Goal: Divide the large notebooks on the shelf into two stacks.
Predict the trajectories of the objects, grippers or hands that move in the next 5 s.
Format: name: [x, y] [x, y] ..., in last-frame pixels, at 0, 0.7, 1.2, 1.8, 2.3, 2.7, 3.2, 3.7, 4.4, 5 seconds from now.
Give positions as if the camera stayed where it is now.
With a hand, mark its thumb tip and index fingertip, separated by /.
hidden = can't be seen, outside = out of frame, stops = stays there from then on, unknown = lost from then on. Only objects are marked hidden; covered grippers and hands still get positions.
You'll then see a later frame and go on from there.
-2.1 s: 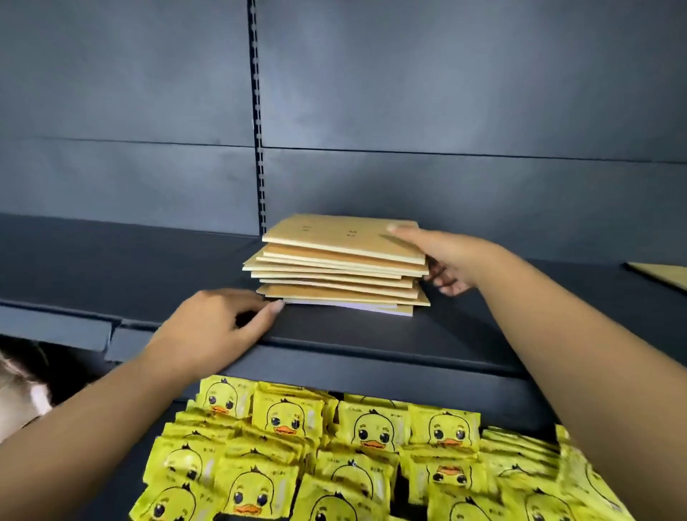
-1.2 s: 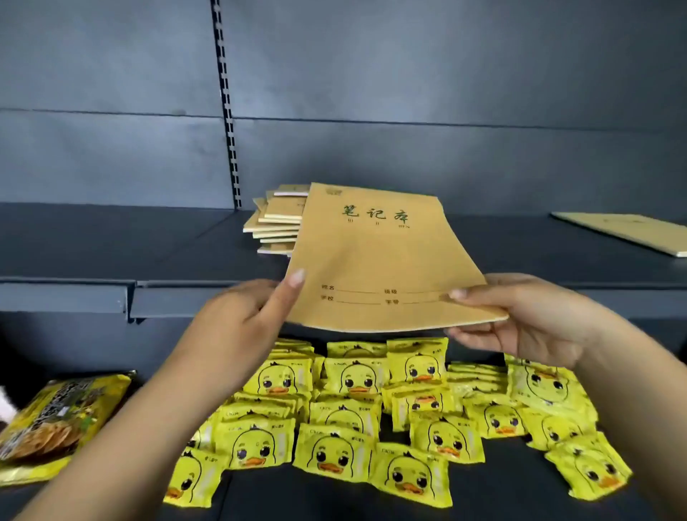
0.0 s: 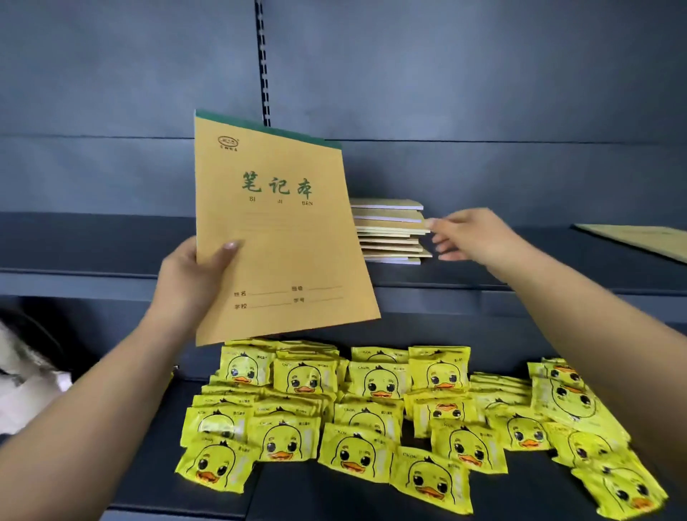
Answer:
large tan notebook with green binding: [279, 231] [273, 208] [267, 209] [271, 211] [280, 213] [288, 220] [292, 186] [541, 171] outside outside
small tan notebook with cartoon cover: [384, 203] [369, 195] [397, 197] [406, 212] [397, 207] [399, 222] [415, 161] outside hidden outside
left hand: [233, 231]/[233, 236] [228, 204]/[228, 212] [223, 205]/[224, 212] [225, 206]/[225, 213] [235, 207]/[234, 213] [247, 209]/[244, 217] [244, 179]/[246, 187] [470, 164]/[461, 170] outside outside
right hand: [422, 215]/[422, 228] [399, 198]/[404, 213] [449, 212]/[450, 204] [458, 238]/[450, 228] [402, 246]/[404, 237] [442, 231]/[438, 237] [453, 201]/[446, 189] outside outside outside

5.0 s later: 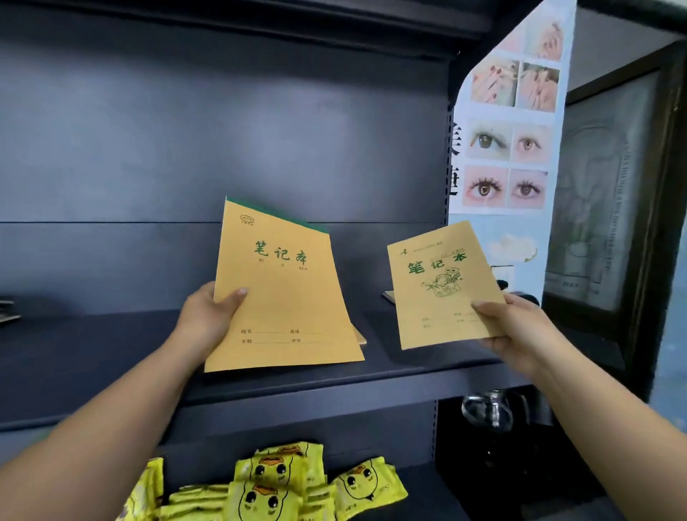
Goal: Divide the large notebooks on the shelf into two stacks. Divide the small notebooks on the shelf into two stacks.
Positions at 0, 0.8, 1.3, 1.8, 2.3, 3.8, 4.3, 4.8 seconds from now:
large tan notebook with green binding: [281, 292] [292, 329] [271, 318] stops
small tan notebook with cartoon cover: [444, 286] [399, 291] [431, 287] [426, 303] [421, 301] hidden hidden hidden
small tan notebook with cartoon cover: outside outside outside outside outside outside outside [41, 320]
left hand: [244, 279]/[238, 282] [325, 325]/[299, 311] [409, 357]/[398, 336] [431, 374]/[407, 343] [430, 371]/[410, 347] unknown
right hand: [470, 305]/[463, 293] [419, 298]/[416, 293] [450, 297]/[448, 291] [451, 311]/[459, 312] [446, 309]/[453, 308] outside outside outside

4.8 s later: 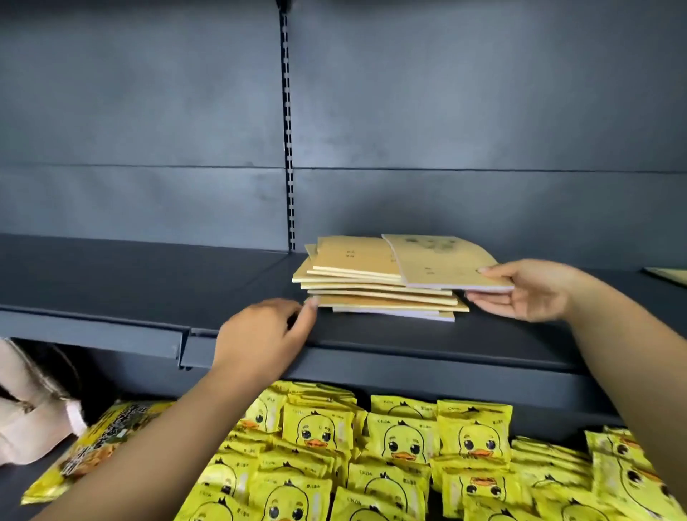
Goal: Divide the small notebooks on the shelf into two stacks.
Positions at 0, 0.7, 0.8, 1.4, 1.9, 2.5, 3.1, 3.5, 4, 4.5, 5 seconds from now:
small tan notebook with cartoon cover: [442, 261] [432, 272] [429, 287] [437, 327] [534, 456] hidden hidden outside outside outside outside
large tan notebook with green binding: [356, 255] [341, 267] [332, 278] [318, 312] [378, 373] hidden outside outside outside outside outside
left hand: [320, 287]/[303, 315] [315, 264]/[301, 280] [301, 275]/[294, 293] [275, 291]/[282, 320] [327, 392]/[339, 367] unknown
right hand: [474, 275]/[469, 278] [468, 278]/[459, 275] [453, 287]/[446, 292] [471, 318]/[464, 320] [589, 474]/[565, 446] unknown

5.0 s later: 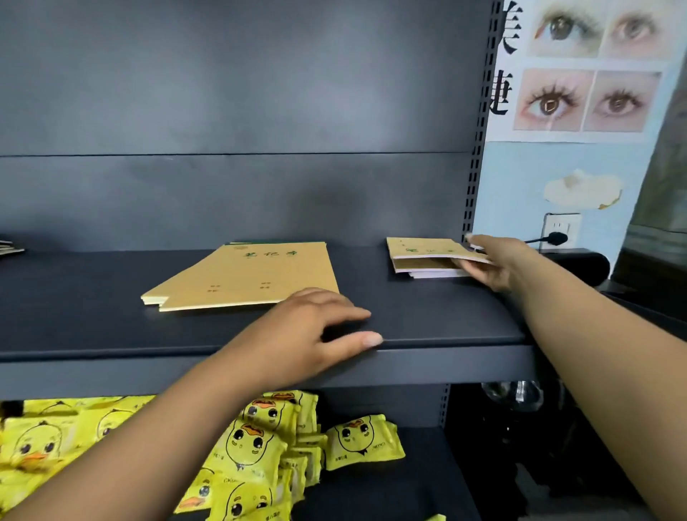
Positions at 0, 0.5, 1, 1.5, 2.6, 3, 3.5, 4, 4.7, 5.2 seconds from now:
small tan notebook with cartoon cover: [432, 250] [430, 256] [428, 251] [410, 250] stops
left hand: [393, 343]/[379, 305] [382, 364]/[385, 308] [389, 356]/[376, 305] outside outside outside outside outside outside outside
right hand: [462, 238]/[463, 240] [442, 261]/[463, 267] [437, 259]/[467, 258] [44, 335]/[95, 307] outside outside outside outside outside outside

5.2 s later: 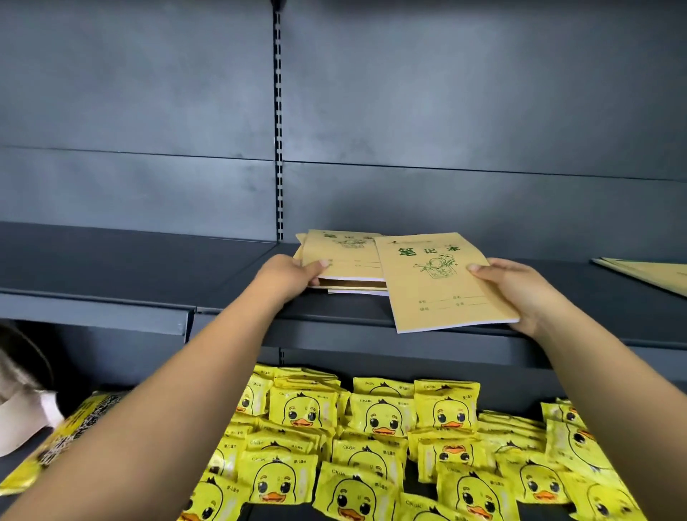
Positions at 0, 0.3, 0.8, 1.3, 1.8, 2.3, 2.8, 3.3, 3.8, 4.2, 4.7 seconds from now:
small tan notebook with cartoon cover: [440, 278] [438, 290] [429, 312] [472, 396] outside hidden outside outside outside outside outside
small tan notebook with cartoon cover: [346, 255] [324, 260] [321, 275] [333, 349] outside outside outside outside outside outside outside
left hand: [329, 257]/[321, 286] [289, 258]/[283, 271] [268, 281]/[267, 301] [296, 368]/[304, 343] outside outside outside outside outside outside outside
right hand: [467, 268]/[465, 267] [464, 279]/[459, 280] [456, 307]/[452, 307] [514, 401]/[503, 390] outside unknown

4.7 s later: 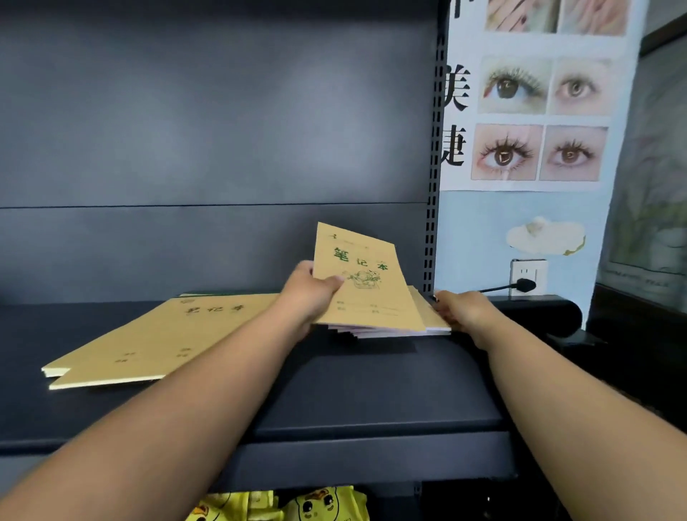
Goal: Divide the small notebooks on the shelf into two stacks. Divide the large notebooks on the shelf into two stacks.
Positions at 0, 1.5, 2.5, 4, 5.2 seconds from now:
small tan notebook with cartoon cover: [365, 280] [253, 378] hidden hidden hidden
right hand: [431, 291]/[432, 310] outside outside outside outside

